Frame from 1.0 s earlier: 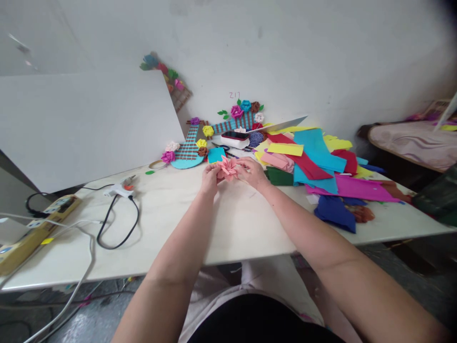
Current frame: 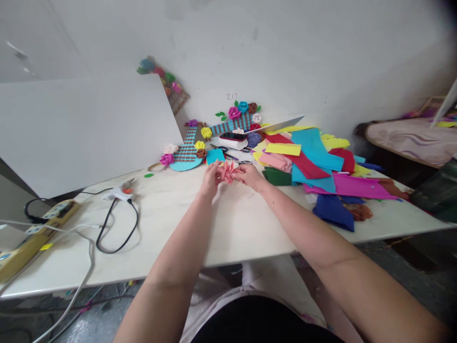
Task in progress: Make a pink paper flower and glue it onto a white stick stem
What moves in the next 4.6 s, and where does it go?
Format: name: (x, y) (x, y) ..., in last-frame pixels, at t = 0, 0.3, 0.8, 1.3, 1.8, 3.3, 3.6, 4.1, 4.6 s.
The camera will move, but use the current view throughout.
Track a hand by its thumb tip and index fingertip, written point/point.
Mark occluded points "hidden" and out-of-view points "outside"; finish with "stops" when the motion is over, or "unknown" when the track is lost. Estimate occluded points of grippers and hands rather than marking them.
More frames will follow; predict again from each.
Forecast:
pink paper flower: (227, 171) (232, 164) (234, 166) (233, 167) (232, 170) (234, 176) stops
left hand: (221, 161)/(223, 165) (231, 175)/(224, 164) (230, 172)/(225, 164) (228, 169)/(222, 166) (230, 169)/(223, 166) (229, 177)/(229, 171) stops
right hand: (231, 175)/(235, 175) (235, 167)/(236, 169) (234, 167)/(233, 169) (231, 170)/(230, 170) (234, 167)/(236, 165) (233, 170)/(231, 169) stops

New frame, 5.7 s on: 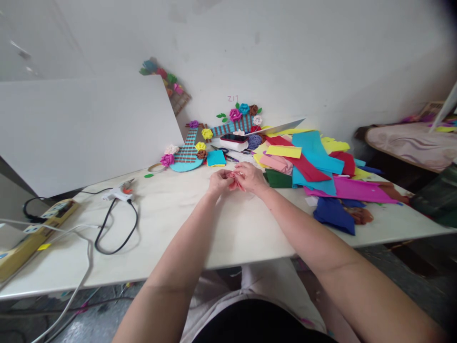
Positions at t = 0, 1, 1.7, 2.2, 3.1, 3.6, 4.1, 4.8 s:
pink paper flower: (236, 179) (169, 160) (79, 192) (106, 178) (202, 172) (204, 175) (208, 179) (203, 178)
white hot glue gun: (120, 194) (120, 194) (135, 180) (145, 171) (234, 166) (224, 158) (225, 158) (221, 167)
left hand: (234, 179)/(233, 175) (168, 163)/(159, 160) (74, 199)/(57, 202) (105, 184)/(89, 182) (199, 173)/(193, 169) (203, 175)/(198, 171) (206, 179)/(202, 175) (197, 179)/(196, 176)
right hand: (235, 173)/(232, 173) (202, 189)/(199, 187) (126, 200)/(123, 193) (146, 182)/(150, 172) (227, 165)/(232, 167) (219, 171)/(223, 170) (220, 171)/(223, 169) (218, 176)/(223, 179)

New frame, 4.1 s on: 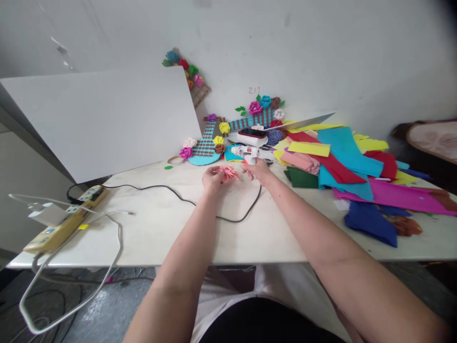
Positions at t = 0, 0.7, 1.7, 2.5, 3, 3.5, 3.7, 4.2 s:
white hot glue gun: (247, 152) (242, 162) stops
left hand: (225, 173)/(220, 169) (216, 172)/(214, 169) stops
right hand: (240, 166)/(243, 164) (238, 171)/(242, 174) (235, 173)/(240, 174) (234, 174)/(236, 172) (234, 175)/(236, 173) (235, 173)/(240, 175) stops

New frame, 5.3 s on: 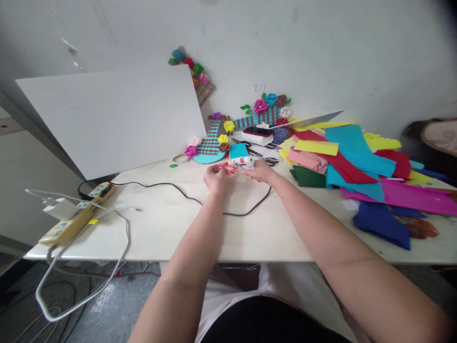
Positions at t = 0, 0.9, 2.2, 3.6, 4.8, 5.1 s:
pink paper flower: (226, 170) (226, 170) (221, 160) (235, 168) (231, 166) (231, 166)
white hot glue gun: (243, 162) (243, 164) (247, 160) (254, 173) stops
left hand: (222, 170)/(220, 166) (223, 170)/(221, 167) (217, 162)/(213, 160) (233, 167)/(226, 161) (228, 165)/(220, 161) (228, 166)/(221, 161)
right hand: (238, 172)/(242, 170) (240, 173)/(243, 172) (249, 170)/(249, 160) (269, 172)/(271, 171) (259, 168)/(267, 171) (258, 168)/(265, 170)

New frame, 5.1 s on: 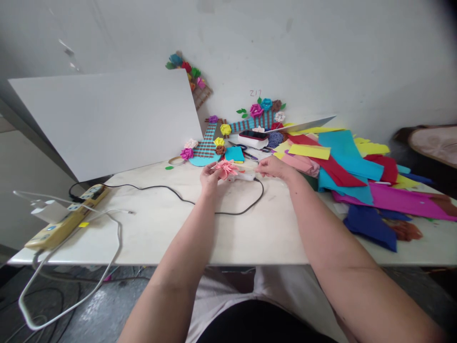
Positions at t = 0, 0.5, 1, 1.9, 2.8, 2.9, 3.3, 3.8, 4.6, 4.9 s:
pink paper flower: (226, 169) (228, 170) (233, 172) (237, 175) (235, 175) (235, 176) (239, 177) (237, 179) (235, 176) (235, 176)
thin white stick: (252, 168) (250, 169) (242, 164) (242, 166) stops
left hand: (223, 168)/(216, 164) (225, 169)/(218, 164) (230, 173)/(223, 164) (233, 173)/(229, 173) (231, 172)/(226, 172) (231, 172)/(226, 173) (232, 175)/(229, 167) (233, 175)/(232, 174) (228, 167)/(232, 172) (226, 166)/(229, 173)
right hand: (253, 171)/(260, 173) (253, 171)/(255, 173) (247, 171)/(238, 164) (250, 174)/(239, 163) (246, 173)/(238, 170) (246, 174)/(238, 170) (246, 174)/(238, 170) (243, 175)/(236, 171) (239, 177)/(233, 170) (239, 176)/(233, 170)

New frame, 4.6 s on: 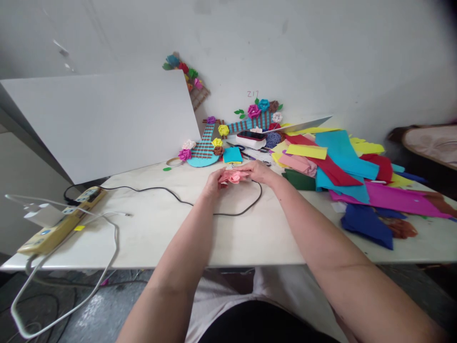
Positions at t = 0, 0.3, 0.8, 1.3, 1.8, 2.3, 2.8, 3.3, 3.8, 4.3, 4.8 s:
left hand: (226, 168)/(230, 173) (225, 166)/(228, 173) (227, 170)/(228, 174) (230, 171)/(230, 176) (232, 171)/(231, 176) (232, 171)/(231, 176) (231, 170)/(228, 178) (232, 176)/(237, 177) (232, 176)/(235, 177) (231, 175)/(234, 177) (229, 171)/(230, 175)
right hand: (238, 177)/(231, 170) (238, 177)/(231, 171) (237, 177)/(231, 172) (245, 168)/(235, 169) (237, 175)/(236, 176) stops

